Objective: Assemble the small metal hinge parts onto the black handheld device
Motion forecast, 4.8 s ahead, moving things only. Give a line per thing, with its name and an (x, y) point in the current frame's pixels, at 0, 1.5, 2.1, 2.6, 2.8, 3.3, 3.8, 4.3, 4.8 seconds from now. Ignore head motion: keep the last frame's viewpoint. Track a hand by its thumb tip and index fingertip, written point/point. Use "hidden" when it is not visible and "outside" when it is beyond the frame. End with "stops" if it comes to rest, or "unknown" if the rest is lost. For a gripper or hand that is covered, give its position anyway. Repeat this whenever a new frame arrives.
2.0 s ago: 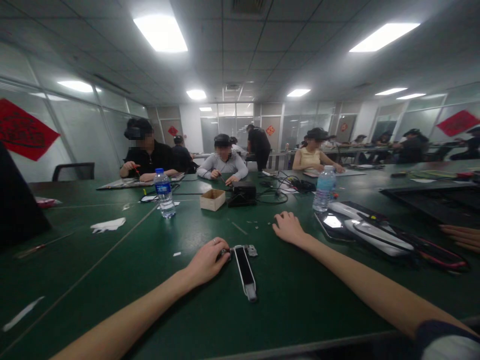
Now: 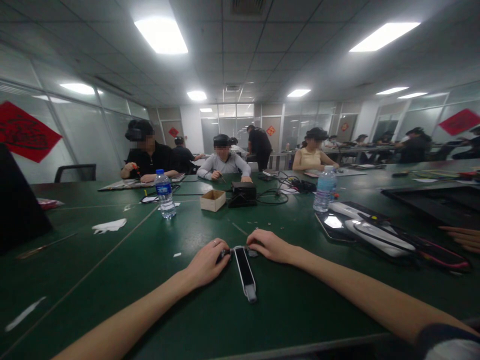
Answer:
right hand: (251, 247)/(248, 246) (271, 224)/(267, 220) (283, 226)/(280, 226) (265, 230)/(258, 227) (248, 252)/(241, 252) (243, 262)/(238, 265) (245, 263)/(237, 263) (250, 247)/(249, 246) (250, 248)/(249, 249)

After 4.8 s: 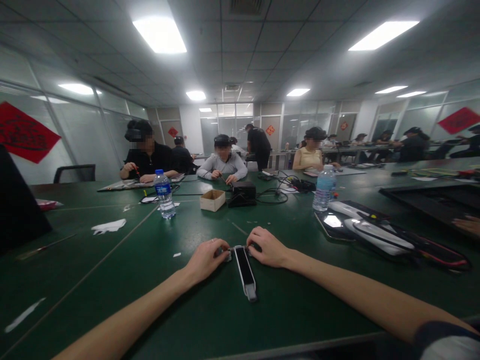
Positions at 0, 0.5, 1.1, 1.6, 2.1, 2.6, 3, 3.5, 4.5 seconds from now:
right hand: (250, 248)/(249, 248) (250, 248)/(248, 249) (248, 247)/(246, 243) (268, 227)/(266, 227) (259, 231)/(255, 231) (250, 249)/(244, 245) (250, 249)/(248, 247) stops

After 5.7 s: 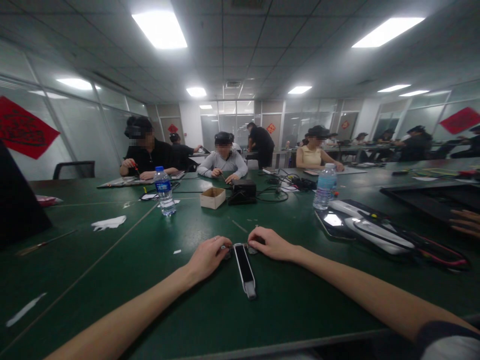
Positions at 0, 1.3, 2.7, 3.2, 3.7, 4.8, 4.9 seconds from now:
left hand: (226, 249)/(231, 247) (225, 250)/(231, 247) (234, 251)/(236, 247) (236, 257)/(238, 247) (226, 248)/(228, 245) stops
right hand: (250, 243)/(249, 244) (250, 235)/(249, 244) (243, 250)/(239, 249) (241, 255)/(236, 254) (250, 244)/(247, 243) stops

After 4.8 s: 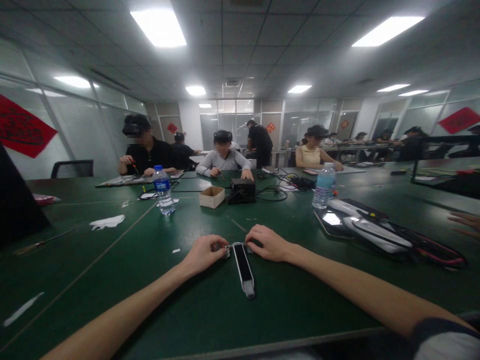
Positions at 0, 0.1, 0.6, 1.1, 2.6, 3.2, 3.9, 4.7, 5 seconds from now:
black and silver device with metal hinge bracket: (243, 266) (243, 266) (243, 266) (243, 266) (243, 266) (243, 266) (244, 266) (285, 210) (293, 208)
right hand: (249, 245)/(246, 245) (249, 245)/(247, 245) (249, 245)/(246, 245) (249, 245)/(247, 245) (249, 245)/(246, 245) (249, 244)/(246, 243) (241, 271)/(234, 264) (279, 210)/(275, 204) (286, 206)/(284, 199)

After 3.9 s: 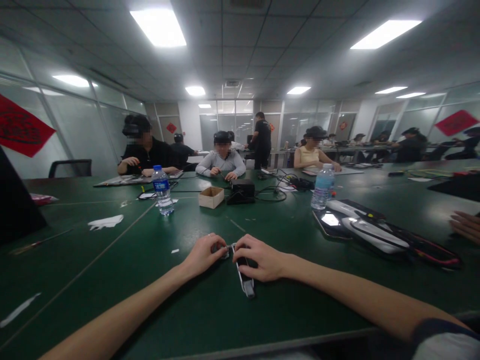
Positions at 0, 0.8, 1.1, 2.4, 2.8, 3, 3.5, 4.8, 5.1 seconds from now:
black and silver device with metal hinge bracket: (243, 267) (284, 211) (292, 209) (292, 210) (294, 209) (294, 210) (293, 209) (295, 212) (296, 212)
right hand: (240, 272)/(233, 265) (278, 211)/(274, 205) (285, 207)/(283, 200) (287, 206)/(284, 202) (286, 206)/(284, 202) (285, 206)/(285, 201) (284, 208)/(283, 202) (286, 206)/(298, 202) (286, 205)/(297, 204)

